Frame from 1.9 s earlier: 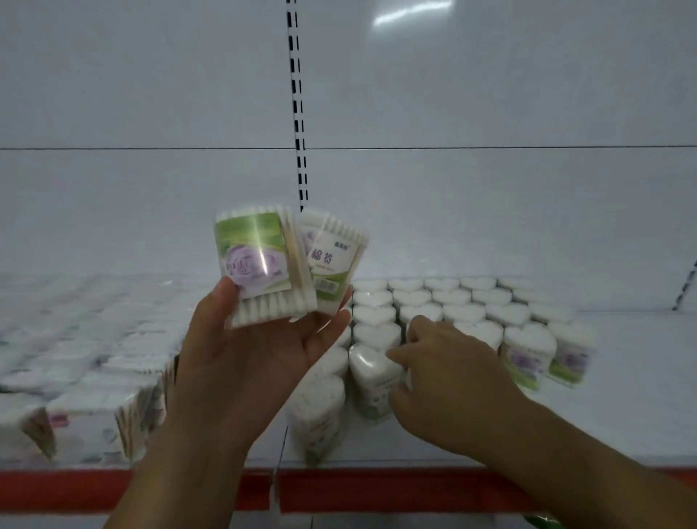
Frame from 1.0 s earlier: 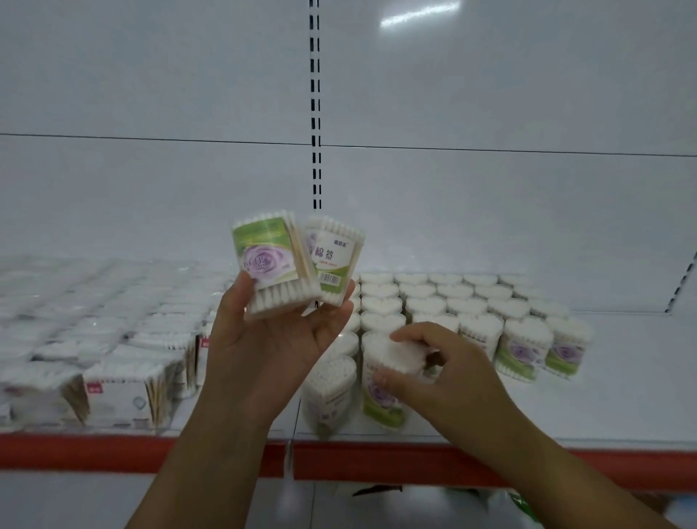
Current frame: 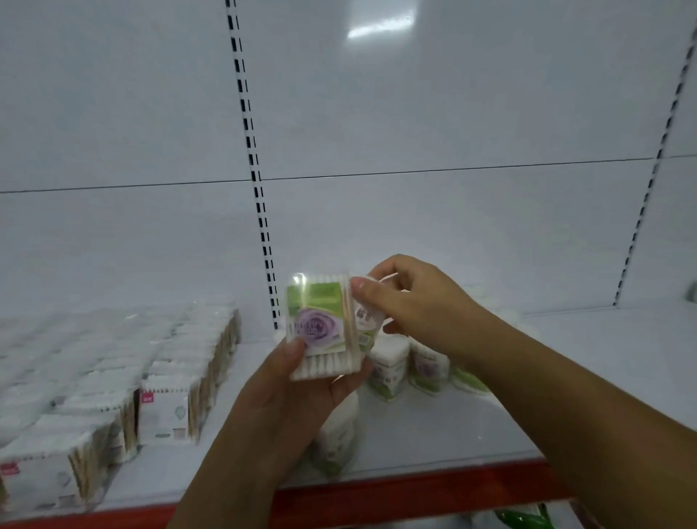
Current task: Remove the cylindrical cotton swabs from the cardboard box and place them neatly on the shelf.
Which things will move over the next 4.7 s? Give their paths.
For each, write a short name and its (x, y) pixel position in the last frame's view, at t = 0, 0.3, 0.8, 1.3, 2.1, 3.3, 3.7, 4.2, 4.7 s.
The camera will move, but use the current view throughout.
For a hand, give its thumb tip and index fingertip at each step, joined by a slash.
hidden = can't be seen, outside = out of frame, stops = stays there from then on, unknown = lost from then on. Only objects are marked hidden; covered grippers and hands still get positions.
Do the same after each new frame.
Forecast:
heart-shaped cotton swab tub: (367, 316) (417, 358) (405, 398) (405, 398) (405, 398) hidden hidden hidden hidden
heart-shaped cotton swab tub: (321, 325) (309, 307) (355, 328) (401, 363) (390, 410) hidden hidden hidden hidden
left hand: (313, 338)/(352, 299) (312, 331)/(326, 301) (376, 353)/(369, 315) (415, 367)/(395, 321) (391, 434)/(364, 348) outside outside outside outside
right hand: (347, 279)/(360, 285) (407, 349)/(413, 323) (409, 321)/(400, 292) (428, 396)/(420, 322) (373, 437)/(393, 354) outside outside outside outside

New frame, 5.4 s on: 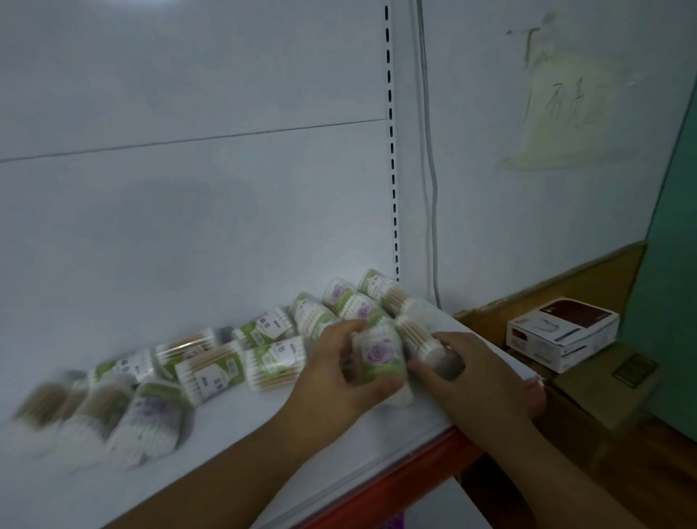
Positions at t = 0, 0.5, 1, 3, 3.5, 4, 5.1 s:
heart-shaped cotton swab tub: (381, 360) (382, 369) (304, 358) hidden hidden hidden hidden
heart-shaped cotton swab tub: (423, 344) (420, 341) (371, 318) hidden hidden hidden hidden
left hand: (403, 385)/(372, 325) (382, 413)/(377, 330) (298, 391)/(329, 337) unknown
right hand: (408, 360)/(426, 330) (418, 361)/(430, 332) (372, 285)/(382, 286) unknown

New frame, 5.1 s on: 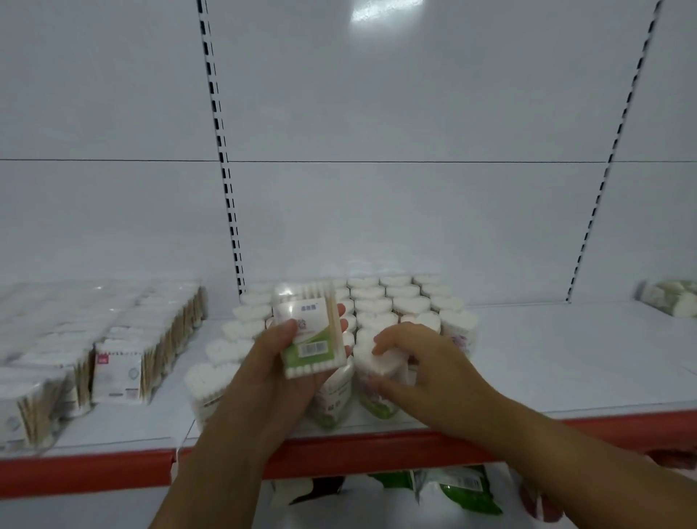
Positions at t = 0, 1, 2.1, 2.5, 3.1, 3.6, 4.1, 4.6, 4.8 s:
heart-shaped cotton swab tub: (309, 328) (460, 327) (421, 356) hidden hidden hidden hidden hidden hidden
left hand: (301, 331)/(336, 302) (423, 309)/(416, 282) (508, 278)/(490, 256) outside outside outside outside outside outside
right hand: (366, 377)/(371, 351) (464, 324)/(475, 297) (588, 330)/(579, 289) outside outside outside outside outside outside

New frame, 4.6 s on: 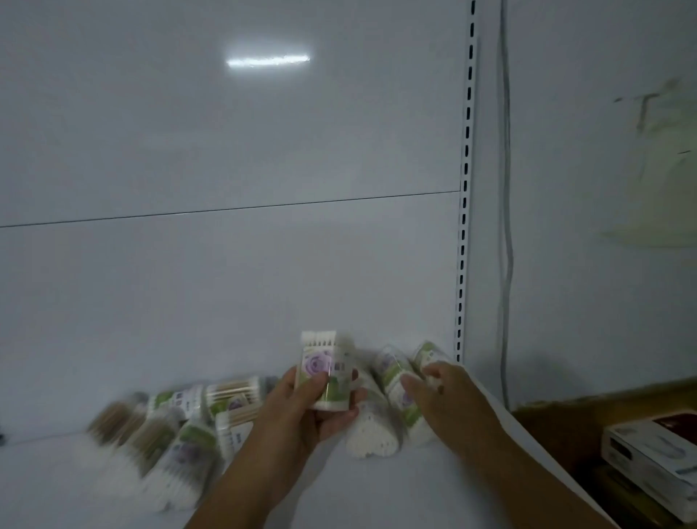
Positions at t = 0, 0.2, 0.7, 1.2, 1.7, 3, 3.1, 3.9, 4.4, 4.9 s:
heart-shaped cotton swab tub: (327, 371) (313, 365) (335, 382) (290, 352) (279, 359) hidden hidden hidden hidden hidden
heart-shaped cotton swab tub: (409, 402) (406, 410) (392, 379) (339, 363) (317, 382) hidden hidden hidden hidden hidden
heart-shaped cotton swab tub: (372, 425) (372, 425) (372, 425) (363, 445) (354, 452) outside outside outside outside outside
left hand: (343, 389)/(345, 369) (326, 382)/(342, 367) (345, 376)/(363, 352) (283, 373)/(332, 339) (282, 377)/(332, 351) unknown
right hand: (401, 371)/(416, 374) (393, 393)/(415, 385) (391, 382)/(401, 363) (357, 421)/(381, 405) (342, 453)/(350, 419) unknown

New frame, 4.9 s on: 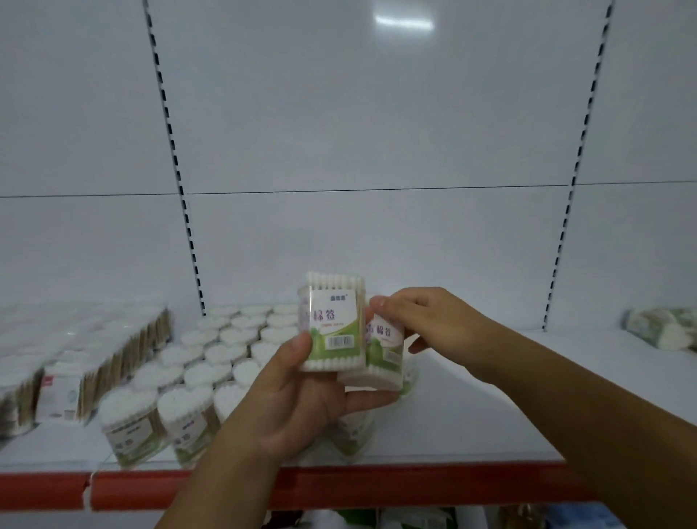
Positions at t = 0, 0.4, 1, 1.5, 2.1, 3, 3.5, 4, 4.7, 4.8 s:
heart-shaped cotton swab tub: (332, 322) (360, 290) (369, 310) (429, 389) (401, 405) hidden hidden hidden hidden hidden
heart-shaped cotton swab tub: (379, 349) (420, 320) (398, 386) stops
left hand: (328, 325)/(380, 307) (372, 310)/(393, 276) (403, 336)/(391, 303) (386, 450)/(390, 337) (388, 454)/(384, 348) outside outside outside outside outside
right hand: (369, 296)/(371, 327) (429, 278)/(430, 294) (409, 341)/(411, 327) (429, 386)/(420, 349) (387, 424)/(392, 350) outside outside outside outside outside

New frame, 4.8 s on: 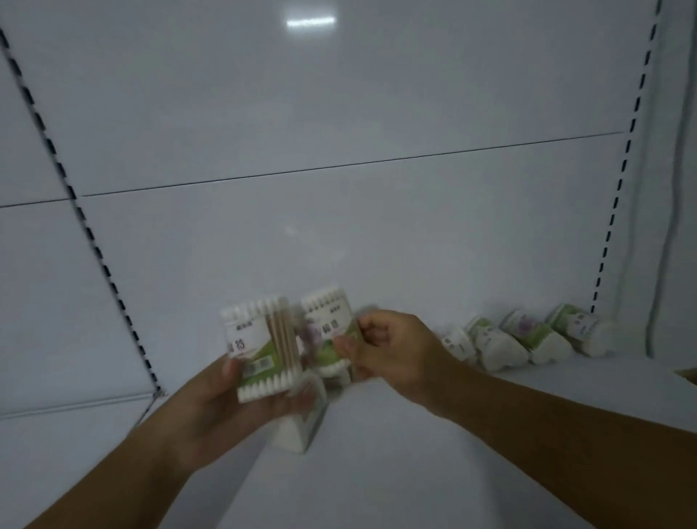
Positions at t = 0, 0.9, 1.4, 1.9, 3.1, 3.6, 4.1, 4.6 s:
heart-shaped cotton swab tub: (262, 348) outside outside outside outside outside outside outside
heart-shaped cotton swab tub: (330, 330) outside outside outside outside outside outside outside
heart-shaped cotton swab tub: (302, 414) (103, 446) outside outside outside outside outside outside
left hand: (267, 351)/(312, 327) outside unknown
right hand: (331, 344)/(335, 347) (111, 433)/(143, 401) unknown

